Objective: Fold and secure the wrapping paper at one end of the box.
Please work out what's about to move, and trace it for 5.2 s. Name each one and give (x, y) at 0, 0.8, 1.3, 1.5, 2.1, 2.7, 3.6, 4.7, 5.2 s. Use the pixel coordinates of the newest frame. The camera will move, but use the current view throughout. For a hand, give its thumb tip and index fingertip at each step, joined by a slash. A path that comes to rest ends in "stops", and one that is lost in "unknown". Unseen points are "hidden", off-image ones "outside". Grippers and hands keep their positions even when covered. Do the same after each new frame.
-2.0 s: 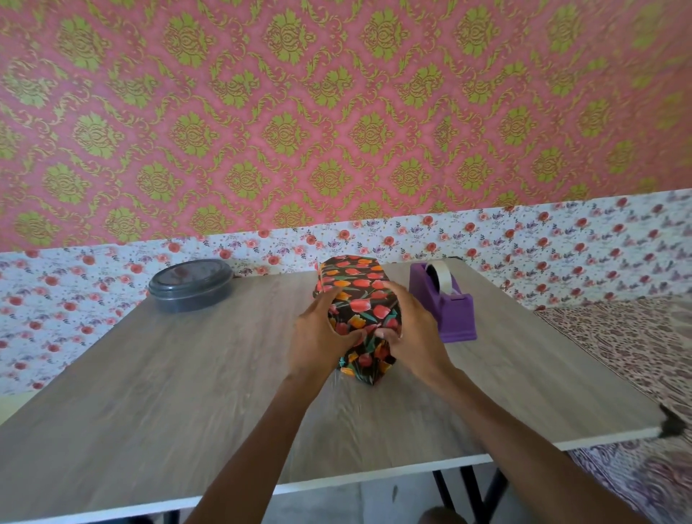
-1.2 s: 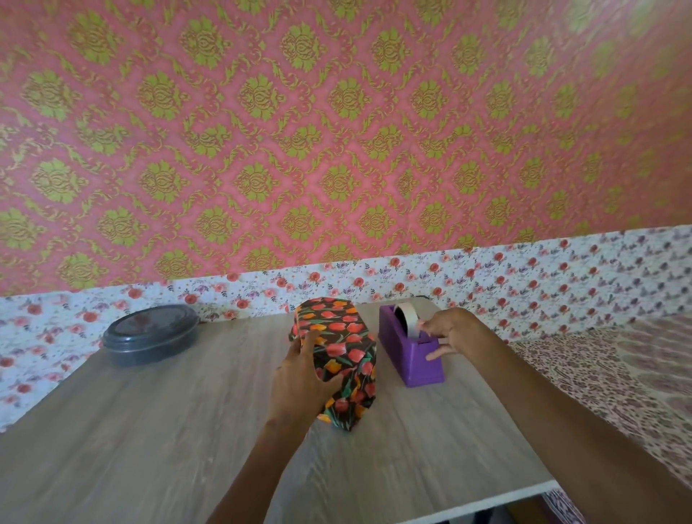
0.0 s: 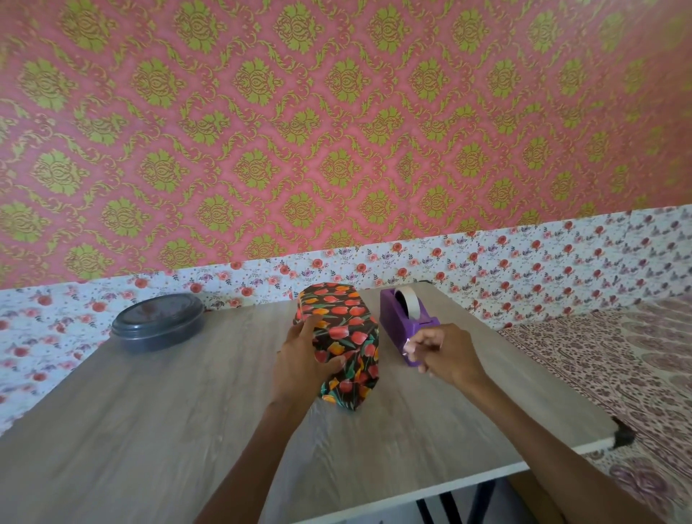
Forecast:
box wrapped in tulip-print paper: (339, 337) (331, 334) (330, 333) (328, 333) (332, 333) (330, 330) (280, 334) (265, 335) (259, 334)
piece of clear tape: (410, 347) (346, 358) hidden hidden hidden hidden hidden hidden hidden
left hand: (350, 354)/(318, 314) (342, 354)/(316, 314) (340, 358)/(316, 319) (337, 361)/(318, 321) (339, 358)/(313, 319) (337, 347)/(300, 323) (290, 362)/(244, 342) (271, 380)/(261, 361) (273, 357)/(267, 349)
right hand: (409, 347)/(410, 351) (341, 357)/(350, 293) (343, 354)/(340, 294) (348, 359)/(339, 303) (357, 351)/(363, 305) (351, 354)/(356, 319) (299, 370)/(306, 301) (297, 359)/(283, 336) (290, 353)/(279, 340)

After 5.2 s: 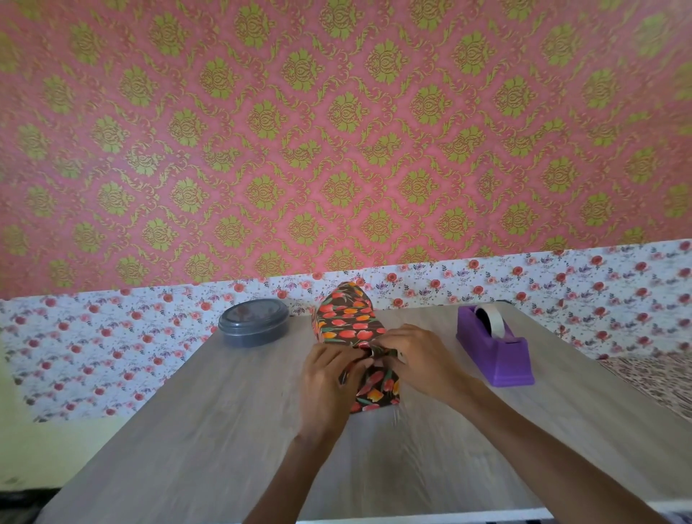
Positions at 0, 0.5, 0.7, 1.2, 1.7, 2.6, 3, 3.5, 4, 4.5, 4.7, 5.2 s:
left hand: (367, 360)/(361, 352) (360, 356)/(341, 324) (366, 366)/(343, 324) (347, 348)/(355, 330) (347, 336)/(358, 338) (345, 353)/(346, 350) (348, 351)/(348, 346) (344, 348)/(339, 343) (350, 356)/(336, 342) (343, 361)/(343, 348) (344, 375)/(346, 352) (346, 364)/(347, 358)
right hand: (379, 358)/(369, 345) (363, 354)/(364, 342) (360, 352)/(360, 340) (354, 358)/(367, 347) (358, 353)/(365, 342) (362, 342)/(358, 333) (353, 339)/(349, 329) (348, 340)/(345, 338) (350, 338)/(344, 336) (353, 356)/(357, 355) (357, 372)/(354, 354) (366, 364)/(354, 348)

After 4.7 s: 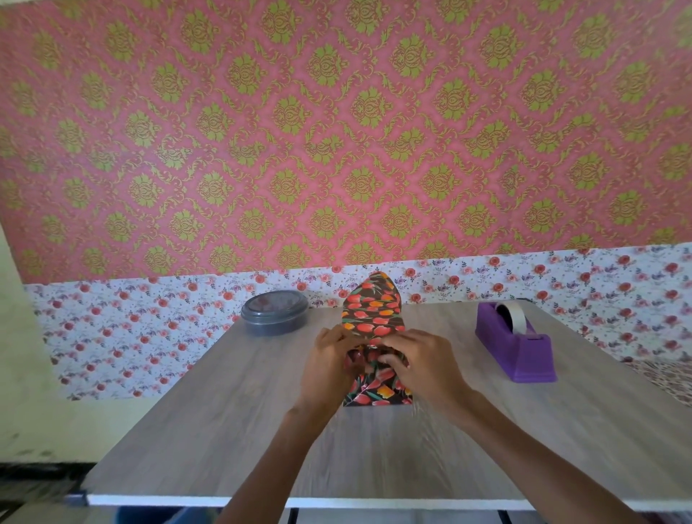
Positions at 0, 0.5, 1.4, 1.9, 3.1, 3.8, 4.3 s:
box wrapped in tulip-print paper: (374, 327) (373, 330) (372, 332) (372, 332) (424, 330) (439, 329) (439, 329)
left hand: (366, 364)/(369, 342) (368, 353)/(370, 347) (372, 365)/(370, 353) (368, 380)/(369, 365) (433, 359)/(410, 320) (454, 361)/(426, 316) (454, 360)/(426, 316)
right hand: (380, 362)/(377, 344) (388, 354)/(377, 338) (392, 355)/(389, 355) (391, 363)/(384, 357) (431, 361)/(473, 309) (536, 319)/(538, 330) (524, 333)/(532, 330)

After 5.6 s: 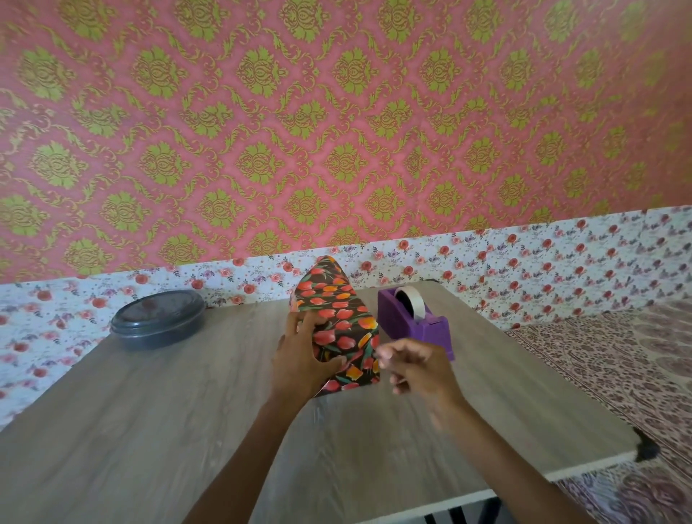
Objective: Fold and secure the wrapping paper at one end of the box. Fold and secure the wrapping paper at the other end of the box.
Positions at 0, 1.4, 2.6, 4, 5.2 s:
box wrapped in tulip-print paper: (338, 324) (333, 323) (335, 323) (322, 322) (317, 311)
piece of clear tape: (382, 357) (346, 366) hidden hidden hidden
left hand: (349, 358)/(323, 319) (339, 362)/(323, 321) (340, 361)/(324, 316) (323, 339)/(294, 315) (301, 340)/(288, 315)
right hand: (383, 359)/(380, 356) (346, 356)/(372, 355) (354, 355)/(369, 356) (345, 321)/(345, 289) (305, 332)/(347, 285)

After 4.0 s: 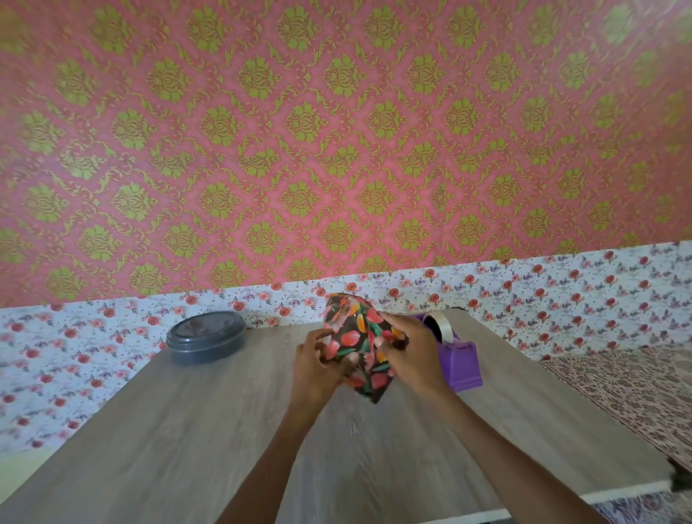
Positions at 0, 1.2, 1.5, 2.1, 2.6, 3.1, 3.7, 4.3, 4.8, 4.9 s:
box wrapped in tulip-print paper: (360, 341) (356, 331) (350, 333) (337, 324) (347, 322) (344, 320) (335, 326) (342, 339) (347, 326) (353, 326)
left hand: (361, 356)/(334, 334) (342, 357)/(329, 334) (319, 339)/(306, 311) (335, 335)/(313, 310) (335, 364)/(304, 310) (327, 322)/(304, 303) (319, 314)/(303, 309) (329, 325)/(303, 322) (322, 294)/(288, 267) (355, 287)/(344, 270)
right hand: (380, 341)/(380, 312) (347, 349)/(382, 308) (342, 355)/(379, 298) (348, 360)/(366, 290) (354, 351)/(376, 302) (374, 333)/(382, 320) (344, 324)/(352, 310) (358, 313)/(354, 321) (345, 330)/(360, 310) (344, 332)/(360, 311)

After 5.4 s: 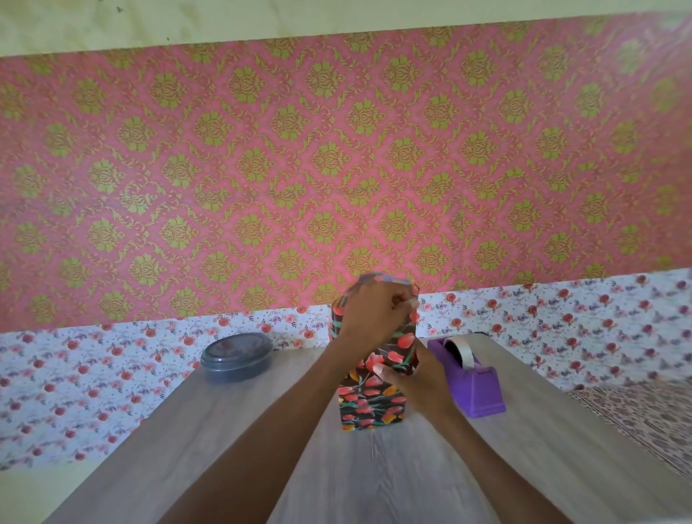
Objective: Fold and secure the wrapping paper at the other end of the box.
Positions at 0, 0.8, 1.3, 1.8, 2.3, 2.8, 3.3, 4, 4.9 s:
left hand: (410, 296)/(409, 310) (355, 349)/(326, 338) (347, 341)/(338, 347) (360, 352)/(339, 348) (357, 350)/(339, 347) (361, 348)/(339, 346) (355, 358)/(337, 352) (357, 352)/(339, 352) (368, 359)/(360, 360)
right hand: (374, 366)/(386, 341) (383, 350)/(394, 340) (382, 350)/(398, 343) (404, 308)/(409, 315) (408, 297)/(415, 296) (385, 278)/(377, 264) (390, 338)/(412, 337) (382, 330)/(412, 346) (404, 341)/(411, 345)

